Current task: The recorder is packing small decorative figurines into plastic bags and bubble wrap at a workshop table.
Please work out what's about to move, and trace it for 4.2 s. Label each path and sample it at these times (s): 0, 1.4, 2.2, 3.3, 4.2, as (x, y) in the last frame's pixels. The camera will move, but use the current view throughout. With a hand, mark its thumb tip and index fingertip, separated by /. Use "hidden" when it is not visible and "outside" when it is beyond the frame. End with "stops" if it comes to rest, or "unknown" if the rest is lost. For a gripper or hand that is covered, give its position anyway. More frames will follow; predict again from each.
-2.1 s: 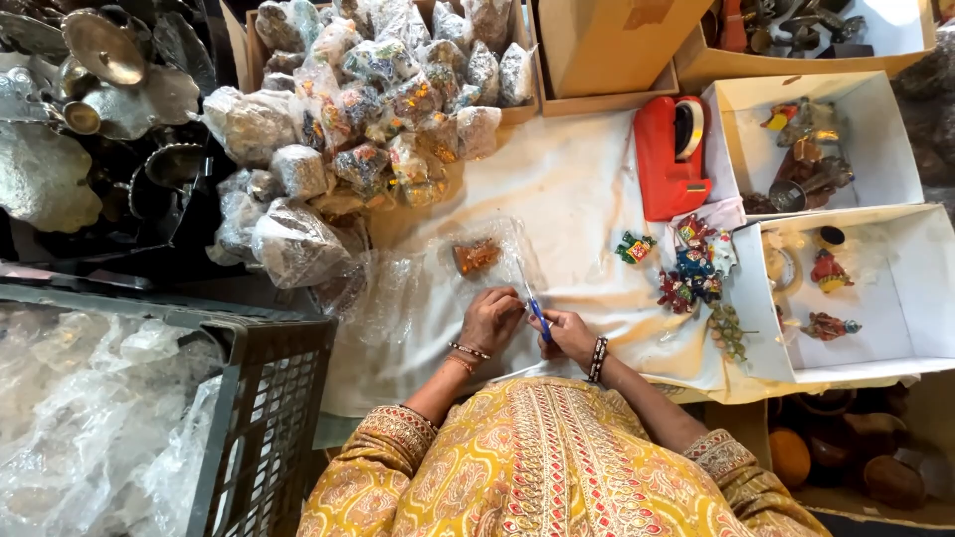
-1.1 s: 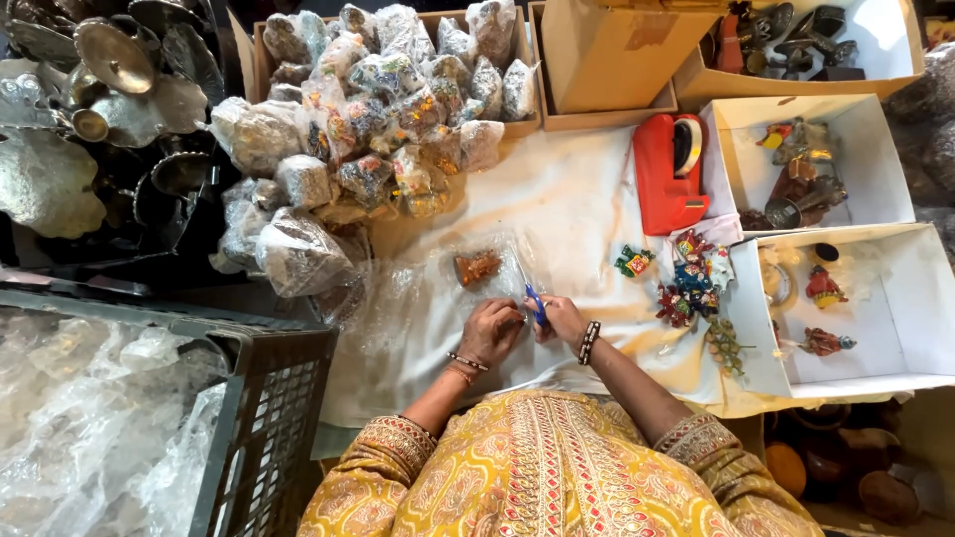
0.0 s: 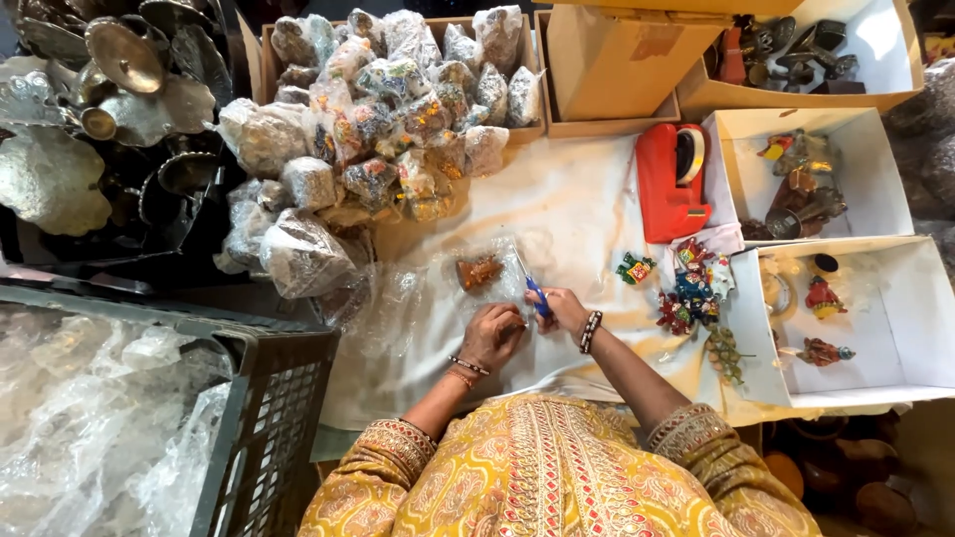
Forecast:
blue-handled scissors: (533, 286) (553, 313) (599, 338) (619, 359) (664, 394)
thin clear plastic strip: hidden hidden hidden (518, 330) (549, 349)
left hand: (520, 331)/(519, 325) (521, 334)/(520, 325) (556, 311)/(562, 297) (507, 355)/(511, 344) (537, 365)/(529, 349)
right hand: (530, 293)/(527, 304) (550, 322)/(545, 325) (592, 348)/(588, 347) (591, 348)/(585, 346) (613, 347)/(613, 336)

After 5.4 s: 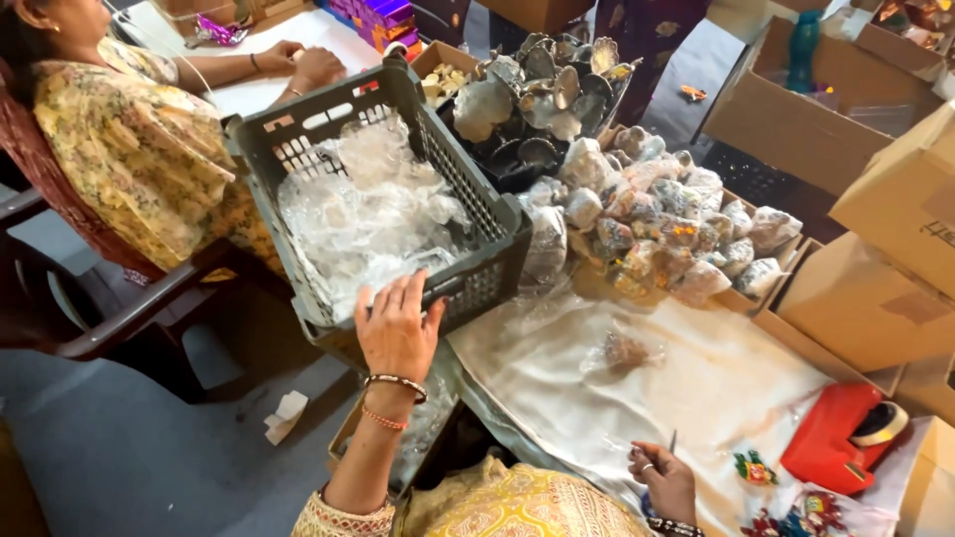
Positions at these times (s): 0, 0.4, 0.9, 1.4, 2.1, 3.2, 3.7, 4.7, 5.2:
blue-handled scissors: (670, 455) (649, 434) (649, 434) (649, 434) (649, 434) (690, 481) (713, 475) (698, 421) (698, 421)
small brown figurine: (627, 352) (627, 352) (627, 352) (627, 352) (627, 352) (627, 352) (627, 352) (602, 368) (582, 380)
small sheet of bubble wrap: (624, 358) (624, 358) (624, 358) (624, 358) (624, 358) (591, 345) (600, 351) (588, 392) (572, 395)
dark gray crate of plastic wrap: (380, 216) (378, 214) (376, 198) (356, 192) (343, 192) (353, 216) stops
thin clear plastic strip: (616, 445) (592, 418) (502, 300) hidden hidden hidden hidden hidden hidden
left hand: (435, 296)/(418, 268) (408, 280)/(402, 264) (376, 216)/(371, 201) (372, 230)/(366, 213) (385, 264)/(384, 249) (586, 346)/(556, 304) (603, 384)/(603, 380) (552, 398)/(565, 379) (553, 396)/(566, 372)
right hand: (638, 455)/(634, 444) (612, 423)/(609, 416) (527, 302)/(522, 299) (521, 322)/(513, 314) (535, 365)/(536, 352) (641, 500)/(655, 481) (637, 492)/(648, 474) (590, 387)/(599, 361) (577, 401)/(584, 372)

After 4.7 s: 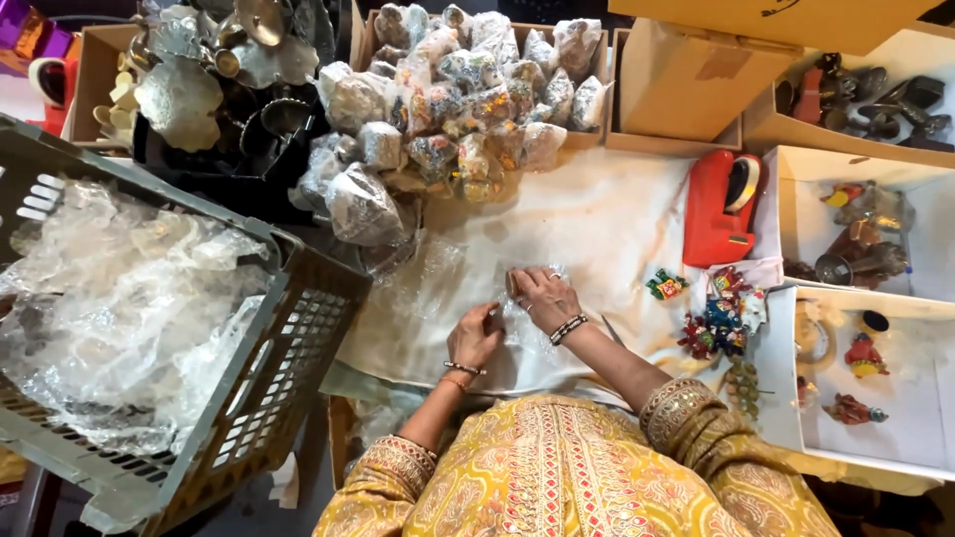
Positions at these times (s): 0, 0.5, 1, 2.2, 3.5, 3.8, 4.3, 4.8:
small brown figurine: (519, 283) (511, 302) (519, 302) (528, 300) (521, 299) stops
left hand: (497, 330)/(497, 305) (496, 327)/(495, 297) (490, 270)/(486, 250) (507, 279)/(505, 278) (517, 277)/(515, 276) (517, 288)/(518, 288) (513, 332)/(520, 318) (479, 334)/(474, 306)
right hand: (522, 300)/(514, 273) (519, 319)/(508, 291) (567, 330)/(551, 311) (527, 336)/(514, 303) (528, 315)/(518, 299) (534, 320)/(523, 297) (549, 324)/(530, 304) (533, 328)/(525, 321)

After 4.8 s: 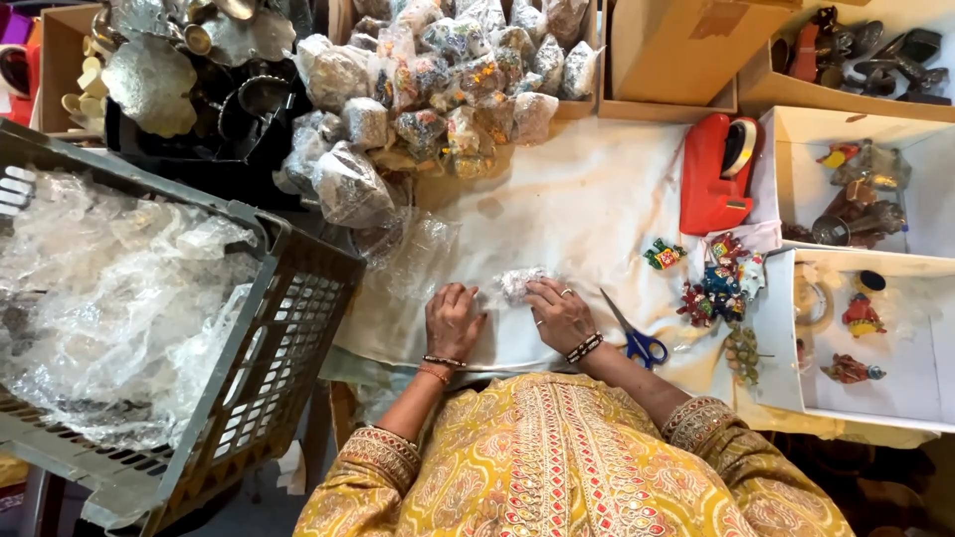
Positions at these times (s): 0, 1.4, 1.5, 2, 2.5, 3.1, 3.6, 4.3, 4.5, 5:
small sheet of bubble wrap: (518, 283) (537, 294) (539, 299) (533, 297) (535, 297) (529, 286) (523, 279) (532, 269) (534, 268) (538, 275)
left hand: (481, 317)/(475, 289) (517, 341)/(526, 327) (515, 327)/(519, 317) (509, 325)/(514, 317) (509, 324)/(514, 319) (523, 343)/(525, 329) (524, 325)/(525, 316) (508, 258)/(504, 246) (509, 247)/(490, 220) (525, 278)/(522, 274)
right hand: (537, 307)/(528, 301) (565, 286)/(558, 282) (555, 289)/(548, 284) (556, 284)/(546, 280) (569, 277)/(555, 271) (533, 300)/(521, 272) (534, 291)/(521, 273) (540, 301)/(520, 279) (542, 305)/(519, 280) (542, 311)/(527, 287)

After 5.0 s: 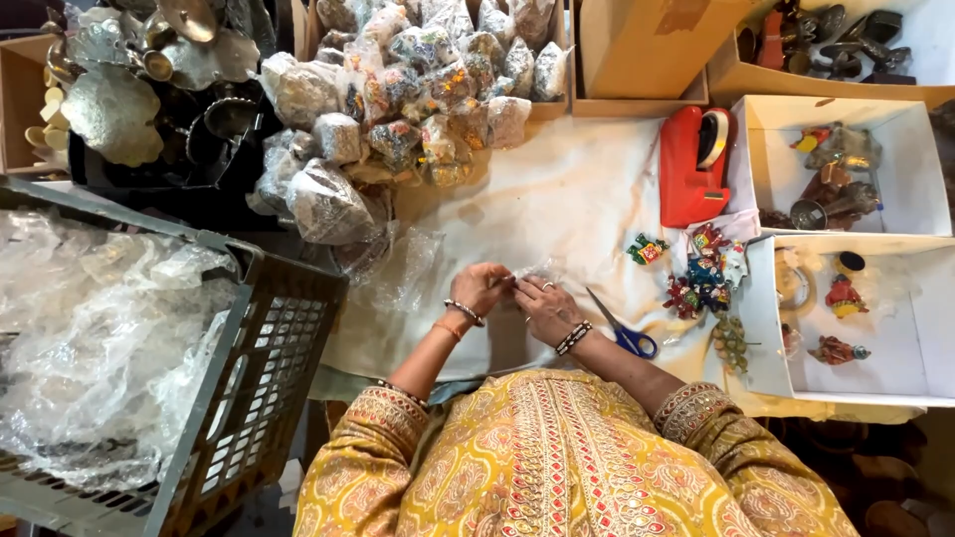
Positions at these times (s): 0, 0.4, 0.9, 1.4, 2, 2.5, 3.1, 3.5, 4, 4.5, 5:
small sheet of bubble wrap: (524, 276) (516, 280) (520, 281) (514, 275) (502, 287) (517, 278) (521, 272) (520, 274) (534, 279) (523, 282) (516, 282)
left hand: (511, 280)/(507, 276) (505, 306)/(512, 291) (503, 308)/(511, 290) (504, 307)/(508, 285) (475, 308)/(474, 306) (511, 284)/(510, 279) (523, 282)/(512, 265) (518, 286)/(517, 269) (525, 284)/(525, 266) (525, 290)/(520, 267) (525, 292)/(519, 269)
right hand: (530, 312)/(514, 289) (538, 291)/(530, 278) (548, 269)/(552, 265) (524, 284)/(517, 280) (525, 288)/(519, 283) (538, 298)/(517, 277) (544, 298)/(526, 280) (545, 285)/(555, 262) (537, 279)/(534, 281) (562, 260)/(553, 267) (530, 277)/(531, 272)

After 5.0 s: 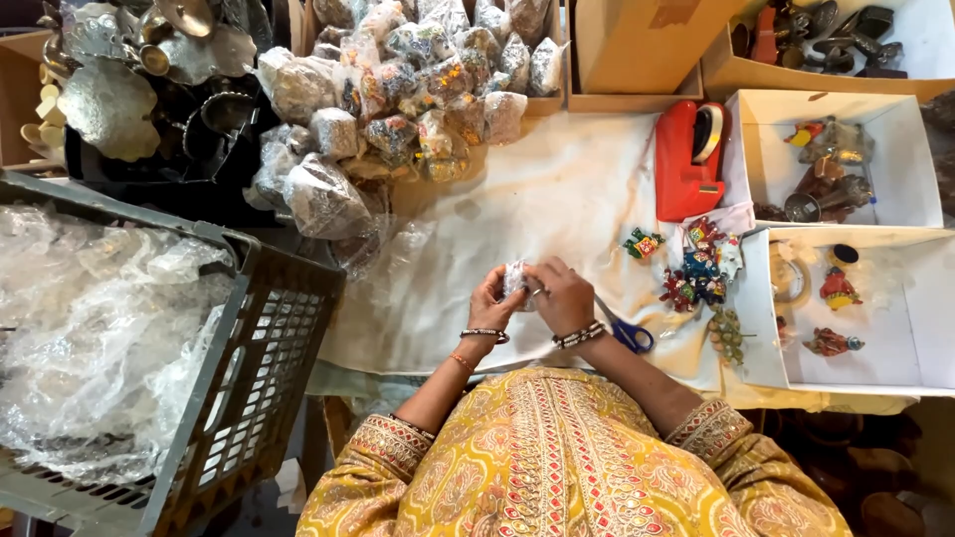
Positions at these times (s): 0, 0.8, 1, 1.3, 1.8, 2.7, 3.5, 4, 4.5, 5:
small brown figurine: (516, 280) (518, 274) (520, 278) (523, 282) (488, 280) stops
small sheet of bubble wrap: (516, 280) (518, 274) (520, 278) (523, 282) (488, 280) stops
piece of clear tape: hidden hidden hidden hidden hidden (712, 169) (713, 198) (709, 207) (692, 226) (488, 283)
left hand: (525, 291)/(519, 268) (519, 283)/(515, 263) (523, 291)/(517, 266) (521, 294)/(513, 269) (490, 289)/(485, 273) (485, 291)/(478, 275) stops
right hand: (530, 276)/(530, 271) (526, 290)/(527, 278) (530, 288)/(532, 281) (529, 291)/(533, 288) (604, 251)/(601, 242) (710, 173)/(716, 178) (713, 202)/(714, 210) (709, 203)/(708, 216) (697, 220)/(699, 221) (487, 286)/(491, 293)

